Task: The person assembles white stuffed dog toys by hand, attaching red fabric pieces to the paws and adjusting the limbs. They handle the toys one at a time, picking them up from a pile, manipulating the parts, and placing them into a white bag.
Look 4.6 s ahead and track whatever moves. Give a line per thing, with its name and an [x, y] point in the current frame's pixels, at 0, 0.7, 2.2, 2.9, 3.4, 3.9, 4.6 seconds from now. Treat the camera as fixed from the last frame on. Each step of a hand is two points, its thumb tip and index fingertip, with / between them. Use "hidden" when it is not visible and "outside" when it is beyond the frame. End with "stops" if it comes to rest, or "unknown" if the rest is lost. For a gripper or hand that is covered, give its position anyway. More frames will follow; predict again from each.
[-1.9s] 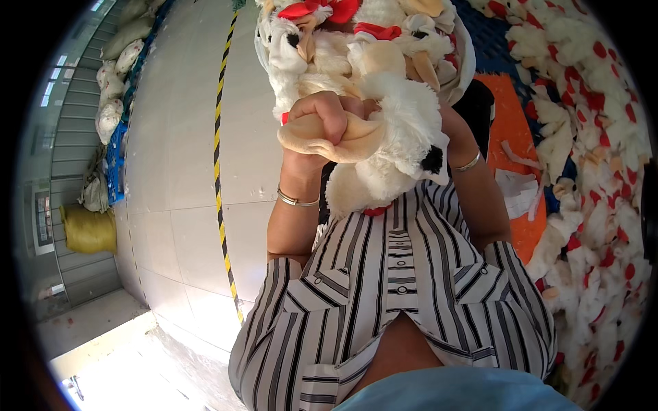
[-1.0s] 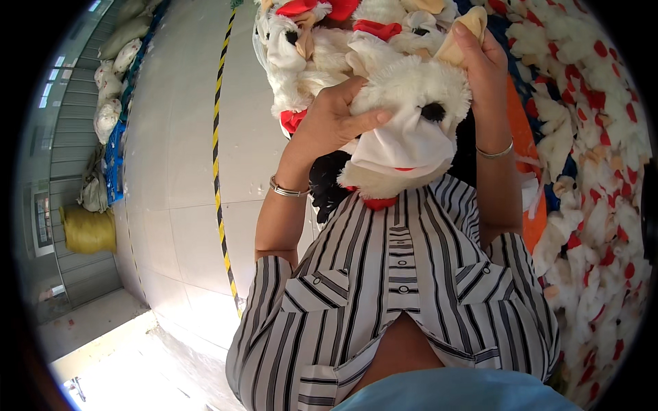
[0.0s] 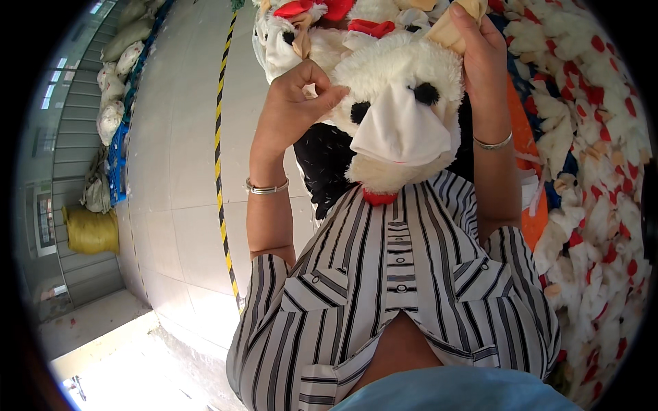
white plush dog toy with red paws: [399, 115] [397, 116] [409, 123] [384, 90] [368, 81] [380, 65] [384, 66]
left hand: [349, 92]/[328, 89] [388, 62]/[394, 71] [356, 70]/[390, 66] [359, 47]/[357, 39] [213, 43]/[228, 33] outside [366, 103]/[364, 92]
right hand: [457, 6]/outside [402, 115]/[409, 103] unknown

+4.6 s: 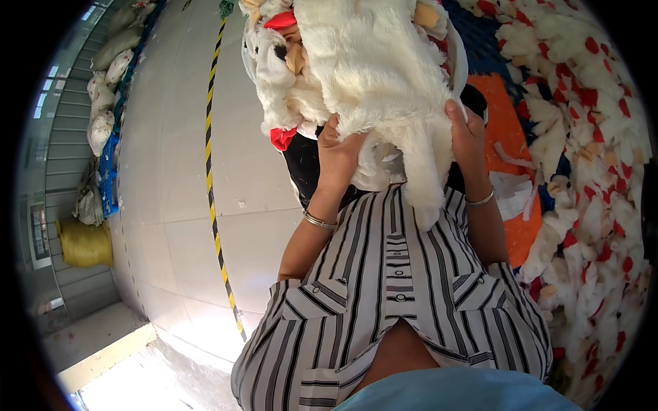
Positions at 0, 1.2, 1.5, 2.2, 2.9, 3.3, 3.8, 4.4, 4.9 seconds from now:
white plush dog toy with red paws: [382, 87] [362, 88] [532, 73] hidden hidden hidden hidden hidden hidden
white plush dog toy with red paws: hidden hidden [360, 64] [389, 70] [414, 135] [446, 199] [396, 116] [354, 103] [351, 115]
left hand: [365, 127]/[362, 115] [365, 124]/[371, 109] [365, 99]/[371, 108] [352, 102]/[356, 91] [418, 161]/[394, 85] [394, 247]/[431, 206] [394, 146]/[372, 85] [215, 36]/[226, 24] [238, 67]/[239, 60]
right hand: [451, 101]/[436, 110] [385, 115]/[388, 136] [585, 84]/[573, 73] [439, 80]/[439, 57] [425, 89]/[418, 73] [478, 121]/[474, 94] [464, 42]/[438, 33] outside [454, 5]/outside

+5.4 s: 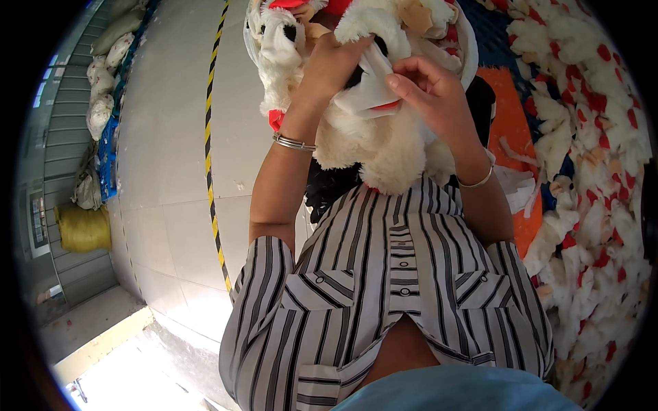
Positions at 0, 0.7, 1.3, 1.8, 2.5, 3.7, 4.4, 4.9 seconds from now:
white plush dog toy with red paws: [378, 108] [395, 113] [396, 107] [399, 119] [406, 86] [422, 103] [415, 83] [415, 78]
left hand: [365, 41]/[357, 35] [370, 41]/[376, 52] [361, 32]/[366, 38] [372, 93]/[373, 91] [373, 59]/[362, 40] [417, 86]/[415, 78] [370, 79]/[360, 61] [225, 43]/[229, 41]
right hand: [396, 75]/[395, 73] [455, 95]/[434, 101] [474, 74]/[455, 73] [492, 76]/[472, 71] [441, 41]/[429, 35] [429, 70]/[430, 58] [509, 62]/[497, 45] [544, 55]/[539, 51]

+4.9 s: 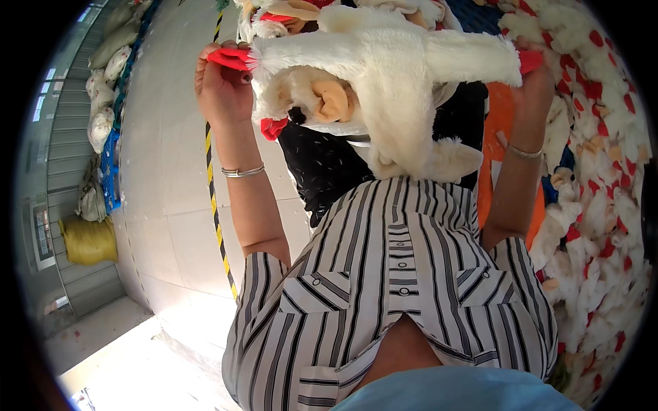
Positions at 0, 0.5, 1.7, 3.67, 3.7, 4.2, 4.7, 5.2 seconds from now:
white plush dog toy with red paws: [396, 77] [350, 70] [390, 85] hidden hidden hidden hidden hidden
white plush dog toy with red paws: hidden hidden hidden [383, 64] [402, 66] [533, 121] [399, 84] [394, 156]
left hand: [216, 55]/[219, 52] outside [337, 134]/[337, 141] [351, 132]/[358, 121] [347, 129]/[353, 117] [392, 223]/[425, 111] [405, 116]/[370, 61] [402, 102]/[417, 64]

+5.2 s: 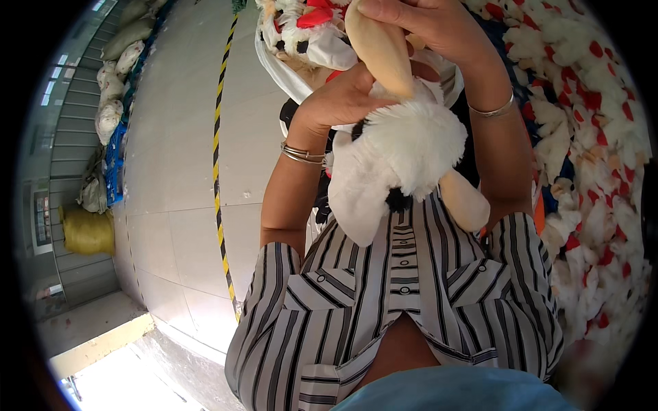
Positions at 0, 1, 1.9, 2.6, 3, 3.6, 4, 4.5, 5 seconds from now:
white plush dog toy with red paws: [396, 149] [404, 70] [397, 115] [395, 114] [392, 111] [395, 65] [375, 92] [380, 95] [370, 99]
left hand: [403, 101]/[418, 68] [183, 3]/outside [396, 99]/[383, 74] [380, 69]/[389, 75] [386, 76]/[394, 79] unknown

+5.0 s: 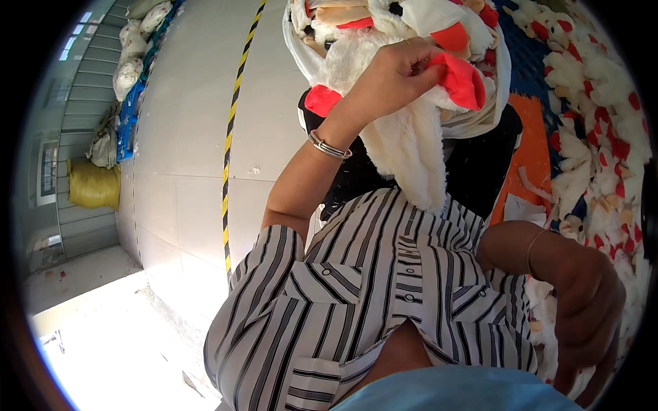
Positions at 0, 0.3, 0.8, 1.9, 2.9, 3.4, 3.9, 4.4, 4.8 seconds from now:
white plush dog toy with red paws: [396, 108] [393, 106] [398, 104] [398, 87] [396, 112] [398, 120] [405, 89] [412, 62] [417, 80]
left hand: [442, 72]/[444, 65] [428, 67]/[431, 62] [424, 65]/[424, 56] [362, 93]/[353, 65] [392, 86]/[388, 68] [395, 88]/[393, 79] [238, 48]/[242, 38] outside [388, 104]/[374, 93]

